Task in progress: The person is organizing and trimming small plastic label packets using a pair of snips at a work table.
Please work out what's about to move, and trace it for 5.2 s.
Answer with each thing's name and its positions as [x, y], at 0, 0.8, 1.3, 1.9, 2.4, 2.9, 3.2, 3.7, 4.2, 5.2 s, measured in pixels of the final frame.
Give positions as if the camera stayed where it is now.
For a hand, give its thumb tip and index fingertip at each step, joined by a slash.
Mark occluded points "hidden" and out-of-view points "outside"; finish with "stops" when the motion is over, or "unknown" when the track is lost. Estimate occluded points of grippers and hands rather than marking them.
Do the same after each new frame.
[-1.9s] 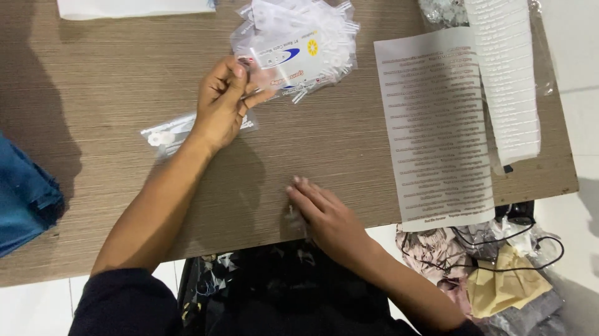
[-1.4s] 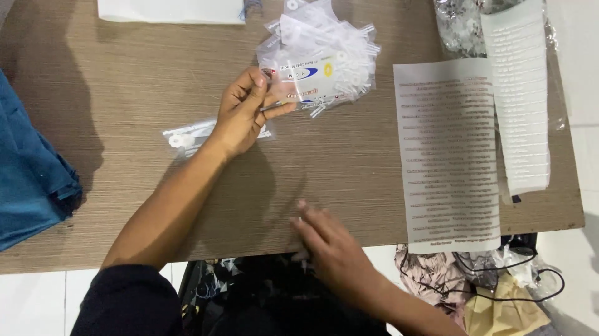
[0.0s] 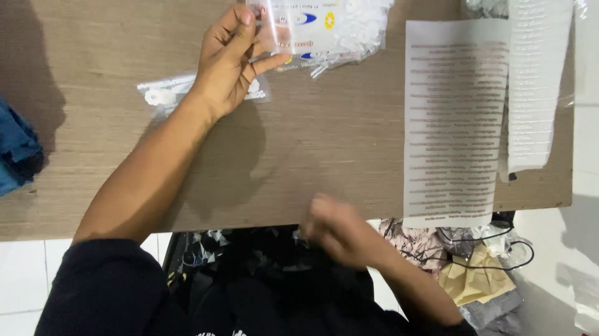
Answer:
blue-handled thread snips: hidden [353, 82] [330, 90] [348, 78] [348, 59] [337, 65] [334, 66] [334, 69] [354, 84] [344, 58]
clear label with blue and yellow logo: [301, 23] [297, 92] [297, 125] [302, 105] [296, 101] [296, 107] [294, 109] [294, 110] [293, 58] [299, 93]
left hand: [250, 17]/[254, 31] [265, 4]/[293, 29] [270, 24]/[282, 26] [314, 70]/[314, 65] [309, 68]/[308, 72] [310, 68]/[313, 71] [311, 71]/[312, 72] [311, 75]/[313, 75] [270, 32]/[272, 31] [311, 70]/[312, 75]
right hand: [315, 224]/[314, 238] [320, 79]/[326, 84] [294, 96]/[304, 97] [306, 73]/[316, 82] [358, 50]/[346, 85] [343, 60]/[349, 95] [340, 59]/[352, 95] [340, 64]/[352, 100] [321, 94]/[333, 96] [353, 53]/[344, 86]

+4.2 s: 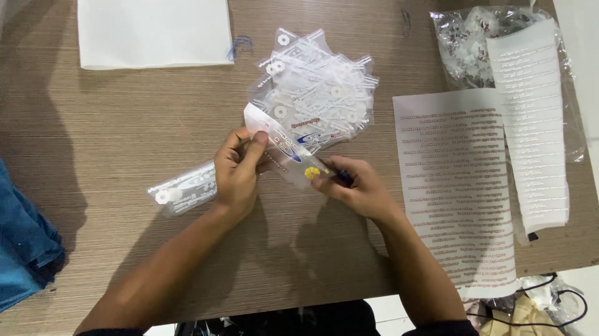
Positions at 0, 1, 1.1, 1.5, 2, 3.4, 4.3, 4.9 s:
blue-handled thread snips: [341, 175] [330, 152] [330, 152] [324, 155] [321, 155] [322, 154] [342, 124] [260, 164]
clear label with blue and yellow logo: [285, 149] [293, 180] [294, 180] [295, 178] [299, 180] [291, 178] [300, 110] [302, 108]
clear label with white print: [189, 187] [189, 187] [189, 187] [189, 187] [189, 187] [189, 187] [189, 187] [205, 187]
left hand: [261, 135]/[263, 132] [299, 165]/[301, 169] [298, 163]/[301, 168] [301, 163]/[303, 167] [303, 167]/[306, 170] [304, 162]/[301, 165] [137, 113]/[142, 85] [140, 104]/[180, 99]
right hand: [311, 186]/[322, 187] [337, 148]/[332, 175] [334, 148]/[330, 173] [327, 154]/[326, 180] [323, 155]/[327, 183] [329, 154]/[329, 184] [321, 115]/[317, 123] [253, 181]/[243, 162]

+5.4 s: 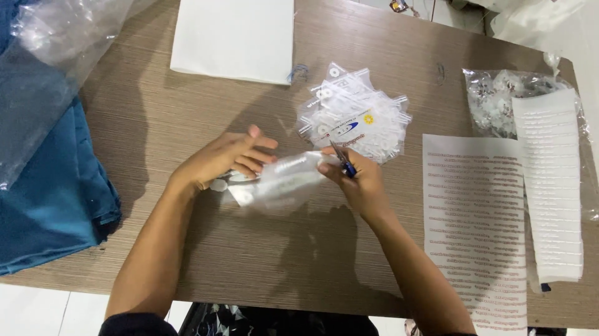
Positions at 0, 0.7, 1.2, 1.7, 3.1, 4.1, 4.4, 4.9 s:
blue-handled thread snips: [343, 161] [399, 145] [402, 145] [378, 145] [358, 166] [410, 155] [393, 154] [346, 212]
clear label with white print: [290, 177] [339, 155] [338, 155] [326, 167] [306, 201] [350, 164] [344, 167] [322, 175]
clear label with white print: [262, 196] [286, 204] stops
left hand: [256, 121]/[276, 144] [287, 153]/[285, 154] [292, 178]/[306, 174] [294, 196]/[307, 183] [301, 201]/[309, 191] [295, 185]/[307, 175] [298, 191]/[310, 175] [302, 179]/[311, 163]
right hand: [315, 169]/[321, 152] [376, 143]/[378, 137] [382, 137]/[382, 133] [362, 142]/[358, 140] [332, 166]/[333, 169] [394, 149]/[390, 153] [377, 152]/[375, 157] [311, 206]/[325, 181]

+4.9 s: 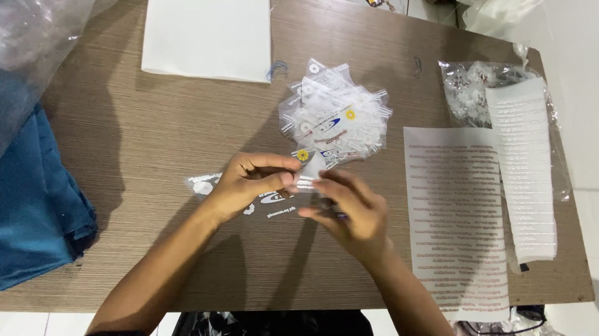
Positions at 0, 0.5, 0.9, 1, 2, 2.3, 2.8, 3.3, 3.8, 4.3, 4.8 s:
blue-handled thread snips: [335, 211] [328, 209] [328, 210] [332, 210] [446, 169] [422, 165] [351, 183] [337, 164] [322, 174] [319, 169] [321, 169]
clear label with white print: [310, 175] [308, 198] [313, 193] [316, 194] [385, 161] [373, 166] [331, 212] [295, 201] [288, 197] [292, 200] [294, 205]
clear label with white print: hidden hidden hidden hidden [290, 182] [298, 209] [287, 269] stops
left hand: [289, 179]/[297, 163] [294, 181]/[303, 158] [297, 185]/[305, 156] [298, 188]/[304, 156] [271, 172]/[258, 171] [288, 191]/[274, 181] [292, 195]/[320, 182] [310, 185]/[310, 185] [302, 173]/[304, 177] [305, 179]/[307, 184] [308, 180]/[310, 183]
right hand: [300, 207]/[313, 181] [309, 193]/[307, 184] [303, 199]/[309, 185] [305, 196]/[309, 186] [421, 162]/[415, 166] [393, 172]/[398, 169] [349, 206]/[348, 197] [317, 177]/[317, 160] [326, 163]/[317, 192] [324, 167]/[327, 199] [324, 168]/[328, 199]

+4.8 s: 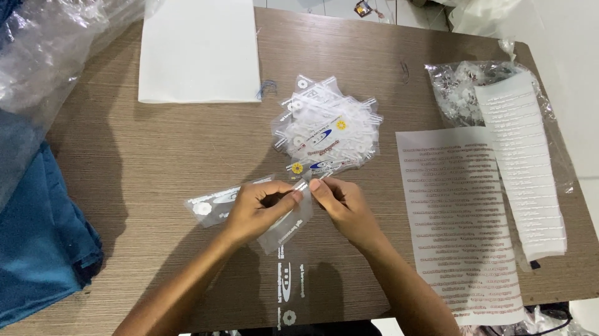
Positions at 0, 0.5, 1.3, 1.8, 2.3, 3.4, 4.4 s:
blue-handled thread snips: [311, 180] [308, 203] [345, 186] [348, 175] [380, 135] [314, 211] [343, 198]
clear label with white print: [286, 217] [269, 191] [297, 205] [292, 208] [316, 149] [328, 137] [328, 137]
clear label with white print: [269, 219] [269, 219] [269, 219] [269, 219] [269, 219] [262, 209] [297, 202]
left hand: [299, 192]/[302, 195] [259, 162]/[264, 164] [258, 159]/[230, 133] [304, 199]/[304, 189] [244, 147]/[249, 152] [237, 151]/[237, 131] [299, 201]/[303, 193]
right hand: [313, 179]/[320, 209] [284, 213]/[286, 209] [327, 190]/[320, 186] [328, 183]/[326, 176] [357, 134]/[357, 140] [298, 211]/[299, 199] [315, 199]/[315, 203]

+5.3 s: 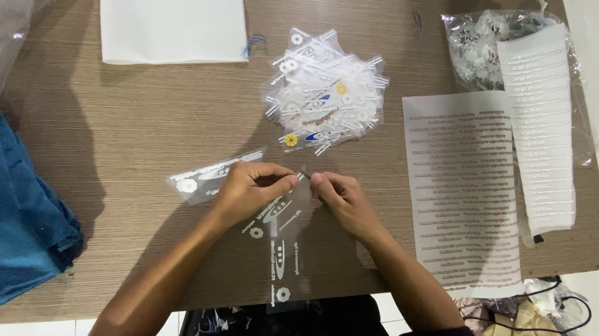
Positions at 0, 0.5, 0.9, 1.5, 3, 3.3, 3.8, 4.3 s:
blue-handled thread snips: [308, 175] [305, 174] [330, 179] [348, 170] [333, 163] [326, 167] stops
clear label with white print: [276, 209] [274, 211] [287, 194] [296, 135] [280, 182] [290, 187] [291, 189] [294, 192]
left hand: [294, 182]/[297, 177] [293, 182]/[297, 178] [294, 173]/[296, 171] [287, 164]/[286, 156] [290, 162]/[286, 157] [296, 168]/[292, 163] [298, 168]/[296, 163] [299, 172]/[296, 168]
right hand: [315, 176]/[314, 201] [311, 175]/[314, 201] [308, 183]/[310, 188] [323, 173]/[320, 162] [341, 159]/[332, 186] [330, 163]/[331, 193] stops

